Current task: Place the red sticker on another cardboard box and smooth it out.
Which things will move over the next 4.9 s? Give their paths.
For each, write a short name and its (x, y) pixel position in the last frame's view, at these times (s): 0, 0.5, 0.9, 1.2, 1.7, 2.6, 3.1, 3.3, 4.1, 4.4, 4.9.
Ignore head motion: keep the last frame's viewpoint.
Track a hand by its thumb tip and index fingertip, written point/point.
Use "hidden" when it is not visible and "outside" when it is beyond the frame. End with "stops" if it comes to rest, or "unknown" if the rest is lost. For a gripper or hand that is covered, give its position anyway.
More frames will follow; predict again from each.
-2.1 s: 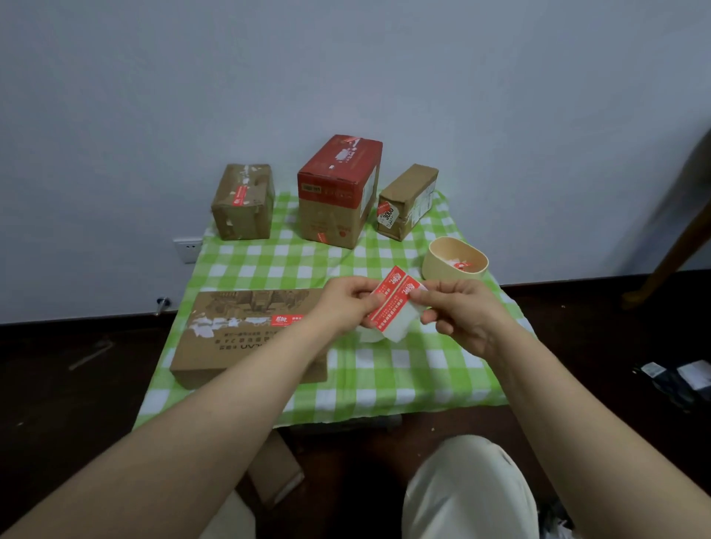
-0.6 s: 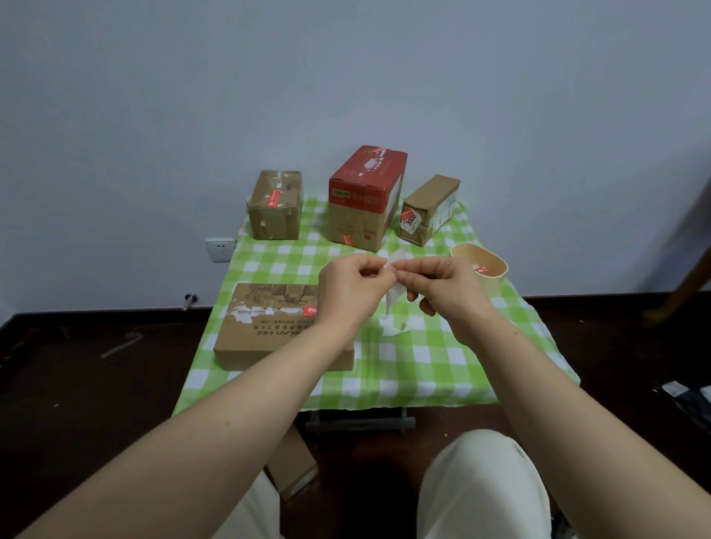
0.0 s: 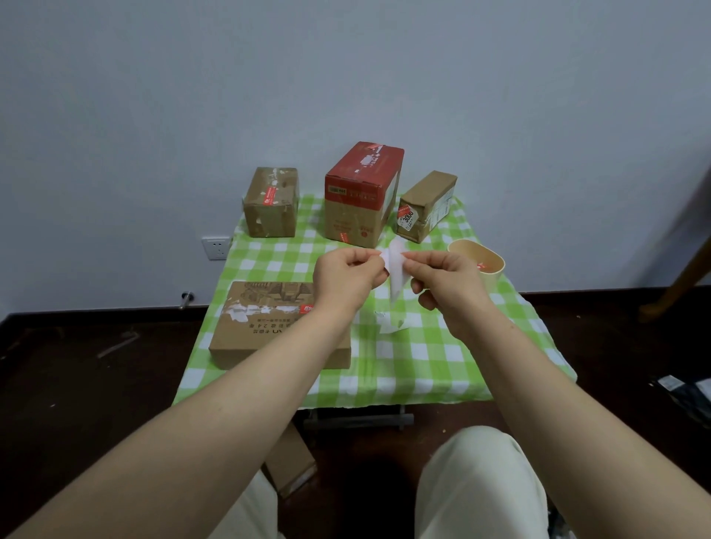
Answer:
red sticker strip: (388, 260) (388, 259) (392, 260) (394, 263) (389, 260) (266, 278) (233, 300) (241, 289) (205, 217) (247, 239) (283, 272)
white sticker backing sheet with red strip: (397, 269) (422, 269) (445, 314) (439, 321) stops
flat brown cardboard box with black print: (274, 321) (274, 321) (274, 321) (274, 321) (274, 321) (274, 321) (286, 318) (295, 303) (325, 270) (328, 308) (317, 324)
left hand: (379, 262)/(383, 260) (370, 255)/(374, 258) (377, 259)/(382, 258) (382, 261)/(385, 260) (398, 285)/(399, 277) (243, 269)/(239, 279) (213, 300)/(222, 305) (221, 290)/(229, 296) (198, 221)/(195, 230) (231, 241)/(226, 250) (265, 267)/(262, 275)
right hand: (403, 264)/(397, 262) (441, 274)/(438, 269) (474, 320)/(469, 314) (460, 298)/(454, 293) (393, 280)/(393, 286) (289, 291)/(293, 291) (333, 315)/(340, 308) (323, 319)/(349, 263) (370, 303)/(376, 261) (376, 356)/(374, 303) (295, 273)/(305, 280)

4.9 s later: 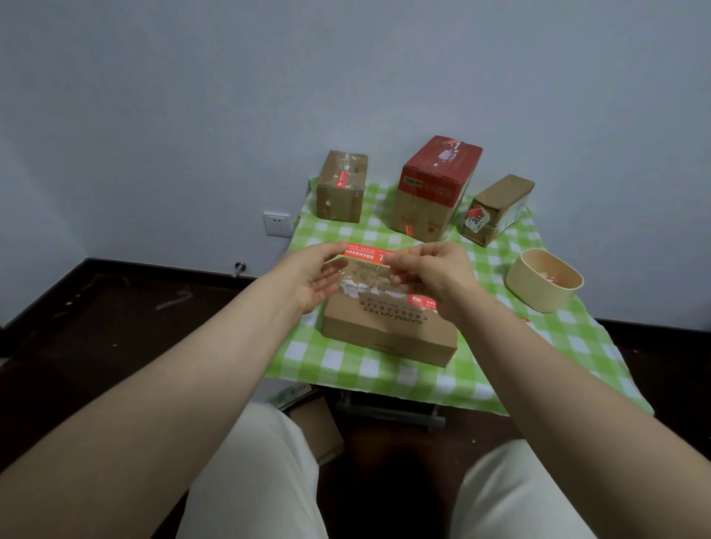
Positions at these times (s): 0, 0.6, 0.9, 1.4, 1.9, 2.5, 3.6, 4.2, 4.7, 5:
red sticker strip: (368, 255) (361, 278) (360, 283) (359, 284) (358, 286) (358, 288) (366, 290) stops
left hand: (350, 248)/(346, 254) (352, 263)/(341, 270) (344, 267)/(335, 272) (350, 271)/(334, 277) (345, 271)/(331, 278) (340, 275)/(329, 279) (355, 342)/(350, 269) (368, 353)/(361, 269) (377, 359)/(367, 272) (370, 354)/(357, 269)
right hand: (382, 257)/(389, 266) (383, 282)/(385, 284) (380, 283)/(383, 287) (378, 288)/(384, 283) (371, 285)/(388, 276) (377, 287)/(390, 277) (391, 342)/(383, 281) (385, 343)/(378, 279) (368, 346)/(369, 277) (387, 341)/(381, 279)

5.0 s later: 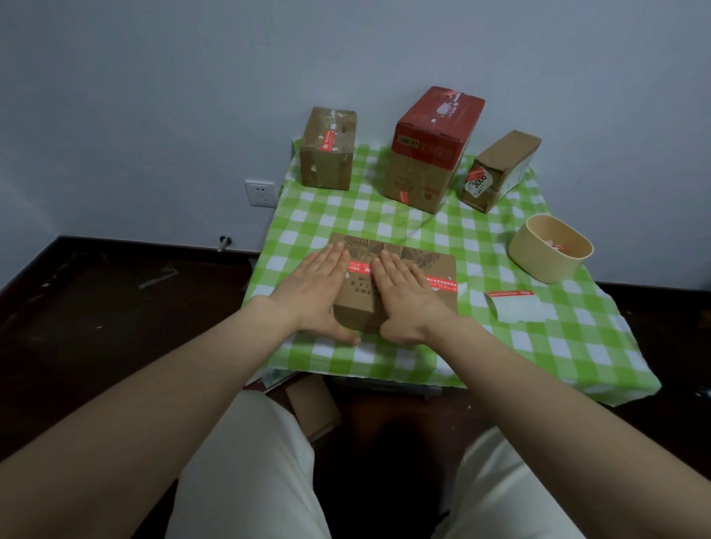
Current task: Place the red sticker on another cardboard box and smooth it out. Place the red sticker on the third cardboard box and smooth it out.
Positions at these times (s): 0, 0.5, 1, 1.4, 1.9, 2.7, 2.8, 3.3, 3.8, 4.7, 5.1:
red sticker strip: (359, 268) (359, 268) (360, 268) (355, 253) (300, 175) (311, 113) (319, 113) (325, 115) stops
flat brown cardboard box with black print: (388, 284) (388, 284) (396, 289) (397, 259) (334, 182) (316, 117) (320, 117) stops
crumpled backing paper scrap: (463, 291) (463, 291) (463, 291) (463, 291) (463, 291) (463, 291) (463, 291) (463, 291) (463, 291) (548, 229) hidden
left hand: (365, 338)/(348, 244) (365, 334)/(352, 245) (356, 272)/(324, 242) (349, 253)/(332, 253) (291, 184)/(294, 209) (325, 111)/(314, 134) (328, 108)/(320, 133) (414, 232)/(416, 228) (466, 295)/(464, 285) (532, 195)/(532, 184) (444, 155)/(436, 142)
right hand: (383, 323)/(375, 255) (379, 323)/(371, 256) (457, 286)/(457, 259) (437, 267)/(452, 237) (411, 195)/(413, 191) (365, 170)/(363, 166) (371, 179)/(367, 175) (490, 252)/(483, 244) (494, 303)/(498, 271) (583, 242)/(566, 234) (530, 181)/(511, 172)

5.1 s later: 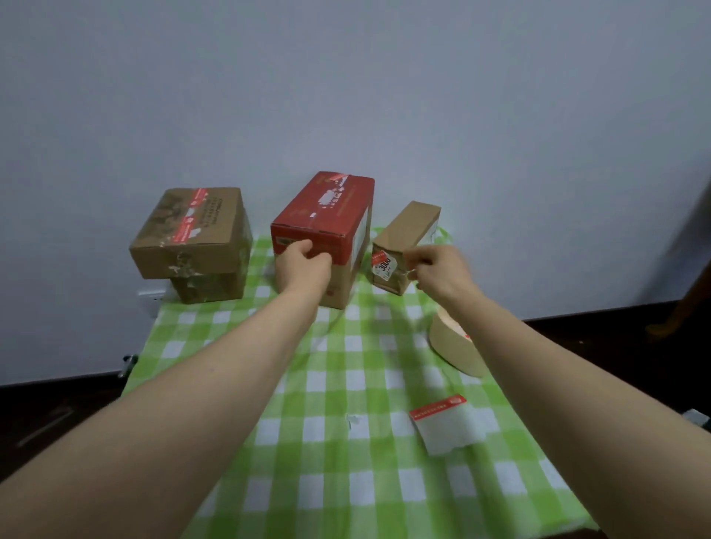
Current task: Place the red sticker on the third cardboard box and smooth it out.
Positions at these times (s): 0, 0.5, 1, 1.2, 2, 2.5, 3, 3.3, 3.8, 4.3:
red-topped cardboard box: (324, 233) (320, 239) (301, 290) (280, 342) (245, 403) (199, 460) (193, 462) stops
red sticker strip: (338, 179) (332, 180) (319, 201) (316, 227) (308, 278) (316, 335) stops
left hand: (322, 257)/(315, 240) (299, 228)/(291, 230) (266, 297)/(249, 298) (208, 337)/(204, 336) (254, 433)/(196, 305) (255, 415)/(242, 320) (281, 426)/(265, 334) stops
right hand: (424, 269)/(404, 259) (335, 227)/(332, 243) (331, 305)/(322, 298) (280, 367)/(279, 383) (348, 351)/(349, 313) (351, 355)/(337, 350) (277, 350)/(285, 346) (271, 350)/(279, 347) (289, 339)/(280, 354) (277, 365)/(267, 348)

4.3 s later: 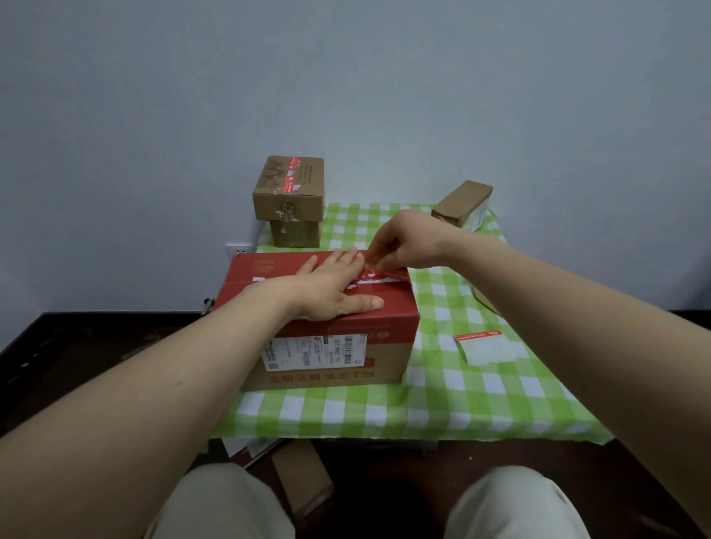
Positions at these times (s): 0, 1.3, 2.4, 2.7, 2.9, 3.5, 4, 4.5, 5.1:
red sticker strip: (384, 273) (390, 270) (399, 264) (407, 261) (411, 257) (431, 252) (422, 271) (416, 269) (415, 269)
left hand: (379, 300)/(364, 251) (379, 301)/(364, 252) (377, 301)/(365, 252) (380, 300)/(367, 252) (393, 303)/(386, 246) (415, 291)/(400, 272) stops
right hand: (376, 266)/(366, 257) (389, 255)/(372, 244) (402, 248)/(390, 249) (413, 247)/(402, 246) (423, 239)/(410, 244) (415, 236)/(427, 215) (402, 279)/(414, 286) (421, 277)/(417, 291) (423, 273)/(419, 287)

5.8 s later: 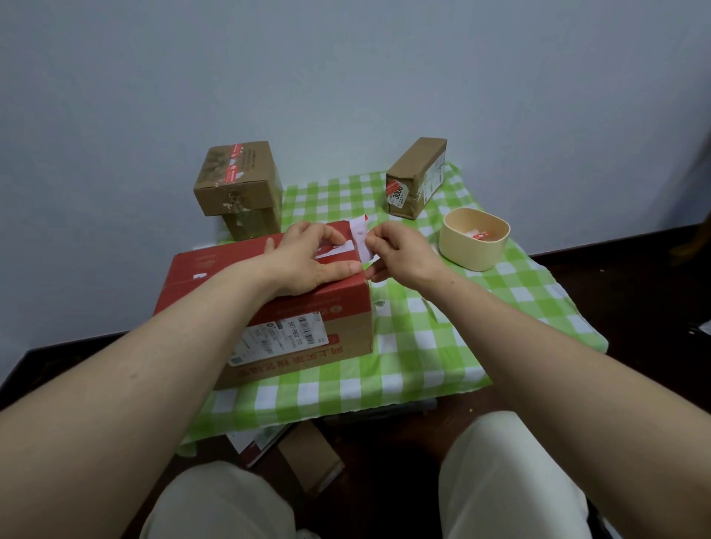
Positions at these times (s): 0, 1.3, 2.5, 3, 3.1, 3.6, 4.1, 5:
red-topped cardboard box: (267, 303) (267, 303) (314, 290) (312, 301) stops
red sticker strip: (360, 236) (371, 230) (382, 146) (306, 215) (305, 214) (302, 207) (294, 221) (274, 251)
left hand: (360, 262)/(346, 242) (362, 263)/(348, 243) (206, 241)/(220, 259) (317, 170)/(314, 196) (311, 170)/(312, 205) (304, 236)/(305, 218) (276, 235)/(277, 220) (253, 254)/(249, 242)
right hand: (370, 235)/(367, 247) (376, 249)/(375, 253) (376, 207)/(384, 175) (330, 200)/(317, 190) (347, 214)/(320, 186) (296, 161)/(311, 184) (313, 204)/(322, 199) (294, 243)/(299, 243)

